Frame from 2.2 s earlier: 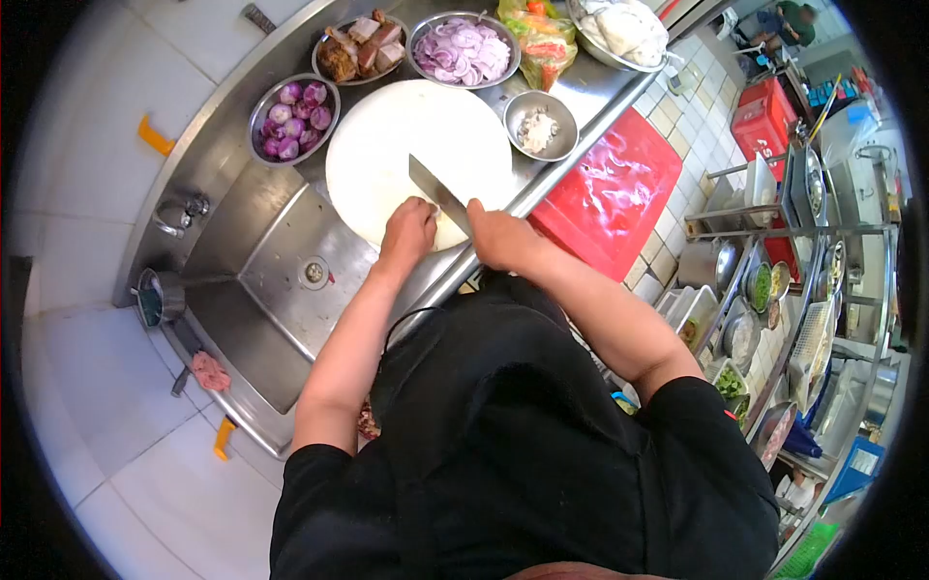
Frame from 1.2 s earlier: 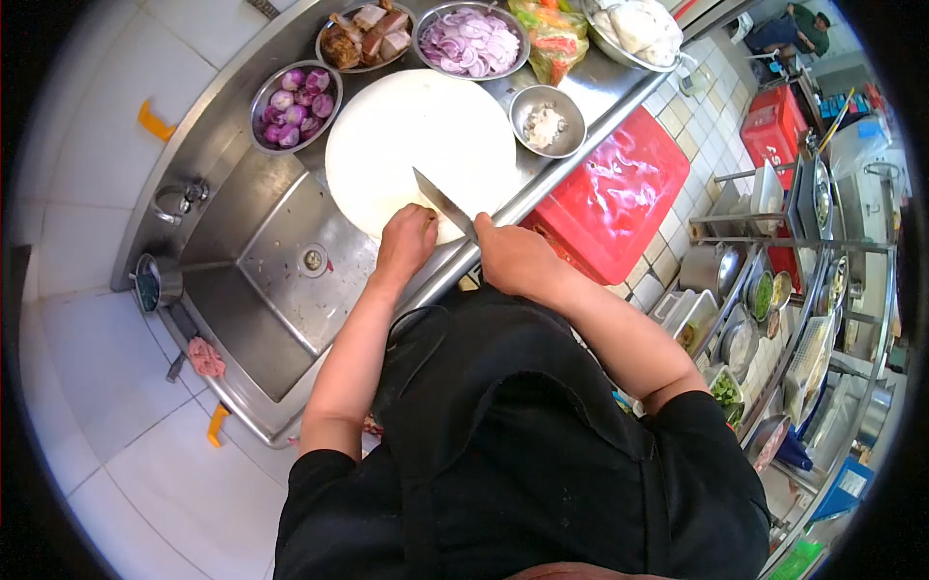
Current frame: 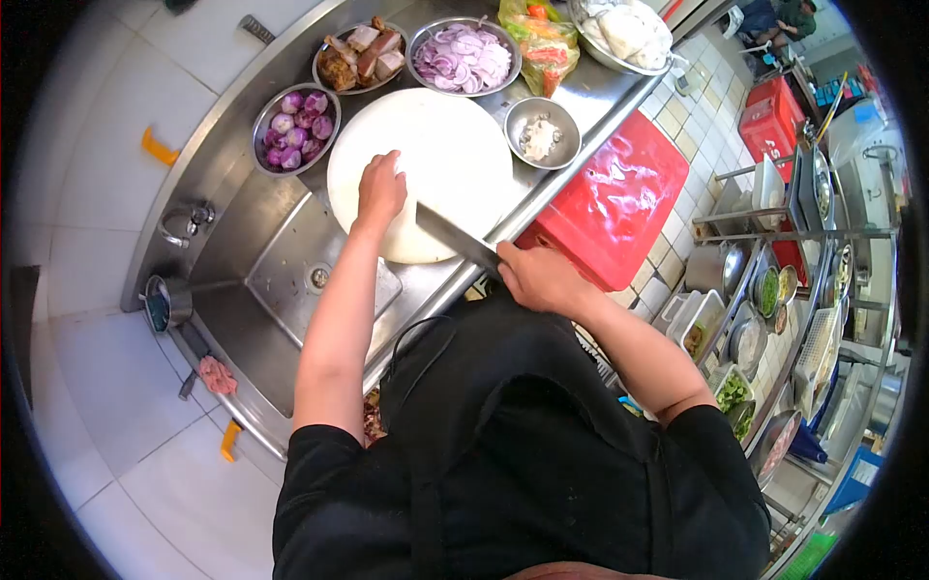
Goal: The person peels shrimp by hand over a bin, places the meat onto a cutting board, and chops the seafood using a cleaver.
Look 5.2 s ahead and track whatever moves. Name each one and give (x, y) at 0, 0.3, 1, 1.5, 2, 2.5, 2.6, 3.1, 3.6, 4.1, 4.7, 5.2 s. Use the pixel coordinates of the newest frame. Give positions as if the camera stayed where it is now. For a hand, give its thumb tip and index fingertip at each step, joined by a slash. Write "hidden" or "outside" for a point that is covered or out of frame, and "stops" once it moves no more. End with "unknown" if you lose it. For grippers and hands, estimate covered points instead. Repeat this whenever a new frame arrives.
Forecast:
steel cleaver: (463, 242) (475, 210) (460, 201) (451, 206) (460, 212) (449, 228) (445, 224) (430, 213) (434, 217) (429, 214) (429, 211) (431, 228)
white seafood strip: (398, 164) (412, 198) (422, 228) (430, 233) (424, 229) (439, 241) (438, 240) (438, 241) (424, 248) stops
left hand: (399, 168)/(399, 152) (410, 198)/(409, 187) (416, 230)/(416, 219) (434, 240)/(425, 223) (425, 232)/(421, 223) (435, 241)/(431, 234) (435, 241)/(431, 234) (434, 240)/(430, 235) (433, 245)/(426, 236) (428, 239)/(425, 233) (424, 239)/(422, 237) (420, 242)/(418, 238)
right hand: (509, 263)/(510, 248) (512, 238)/(515, 227) (499, 232)/(505, 221) (497, 241)/(496, 231) (497, 241)/(504, 232) (491, 268)/(492, 257) (490, 264)/(490, 251) (474, 245)/(473, 229) (475, 254)/(476, 235) (473, 244)/(472, 230) (474, 242)/(473, 226) (474, 266)/(475, 250)

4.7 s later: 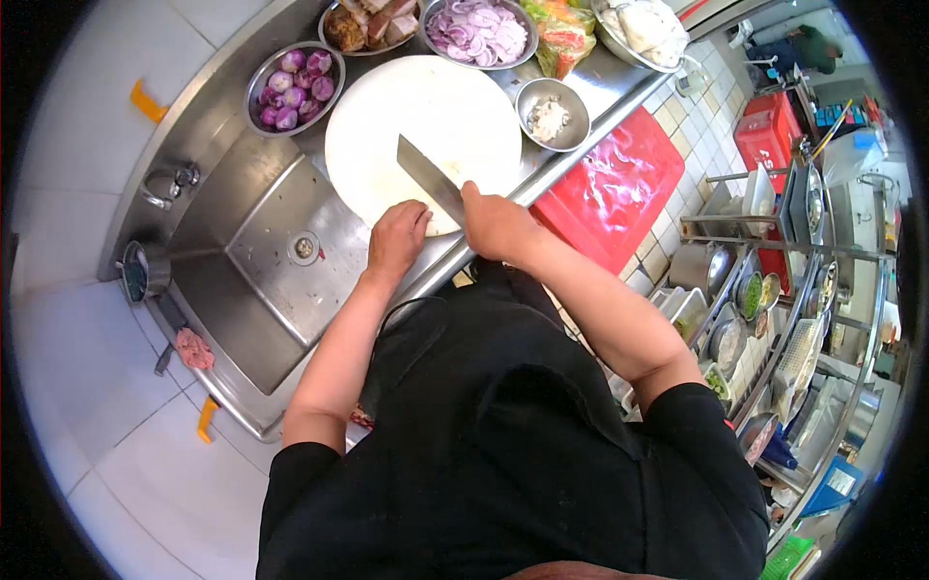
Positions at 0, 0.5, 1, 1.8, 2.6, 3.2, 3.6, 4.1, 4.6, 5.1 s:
steel cleaver: (436, 181) (436, 199) (437, 203) (429, 206) (425, 208) (455, 172) (445, 197) (433, 190) (430, 186) (474, 198)
white seafood strip: (433, 215) (428, 215) (427, 218) (426, 220) (429, 222) (433, 208) (429, 213) (431, 216) (431, 212) (459, 183)
left hand: (427, 211)/(424, 208) (422, 213)/(420, 210) (422, 217)/(420, 212) (419, 213)/(419, 206) (417, 219)/(418, 210) (426, 209)/(426, 184) (428, 212)/(423, 204) (425, 216)/(426, 207) (423, 208)/(423, 203) (469, 181)/(444, 143)
right hand: (481, 217)/(481, 200) (479, 242)/(480, 226) (479, 252)/(480, 240) (473, 247)/(469, 232) (481, 244)/(475, 232) (491, 211)/(501, 198) (491, 235)/(488, 220) (476, 228)/(476, 214) (478, 220)/(475, 207) (516, 226)/(510, 204)

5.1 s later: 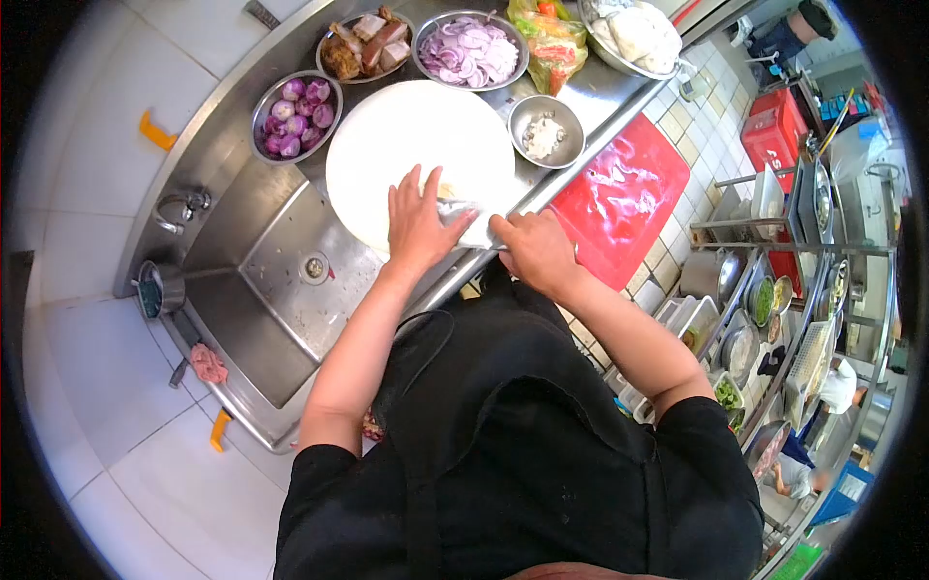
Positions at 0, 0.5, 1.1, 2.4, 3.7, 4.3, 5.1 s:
steel cleaver: (464, 220) (522, 198) (457, 221) (656, 174) (648, 168) (526, 179) (506, 210)
floppy white squid piece: hidden hidden hidden (639, 29) outside (429, 176) (446, 200)
left hand: (460, 204)/(434, 167) (468, 214)/(428, 175) (451, 189)/(420, 168) (646, 27)/(643, 25) outside (424, 174)/(427, 171) (453, 209)/(442, 187)
right hand: (506, 246)/(500, 224) (556, 231)/(559, 225) (478, 238)/(487, 233) (664, 207)/(665, 216) (662, 203)/(662, 206) (562, 220)/(561, 220) (533, 247)/(538, 239)

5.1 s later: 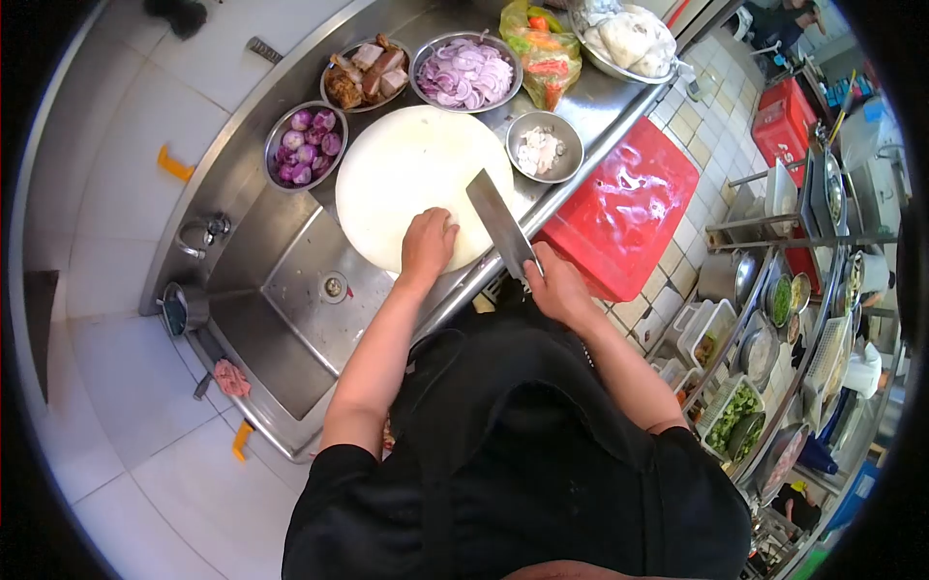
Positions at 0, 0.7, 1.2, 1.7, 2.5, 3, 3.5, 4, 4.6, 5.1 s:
steel cleaver: (502, 228) (453, 203) (449, 197) (452, 204) (448, 206) (446, 214) (457, 233) (454, 238) (433, 219) (433, 234)
floppy white squid piece: (449, 220) (453, 218) (454, 221) (452, 224) (452, 228) (442, 236) (444, 236) (442, 242) (431, 241) (422, 240)
left hand: (455, 229)/(443, 208) (452, 219)/(446, 214) (455, 226)/(450, 219) (449, 223)/(445, 221) (449, 229)/(444, 222) (442, 233)/(438, 226) (441, 234)/(439, 229) (436, 242)/(434, 237) (430, 244)/(429, 240) (423, 246)/(418, 239)
right hand: (529, 262)/(535, 254) (501, 229)/(498, 219) (491, 220)/(489, 206) (498, 236)/(496, 222) (491, 235)/(490, 220) (490, 249)/(491, 236) (499, 273)/(499, 254) (490, 277)/(492, 268) (455, 261)/(450, 225) (459, 283)/(464, 260)

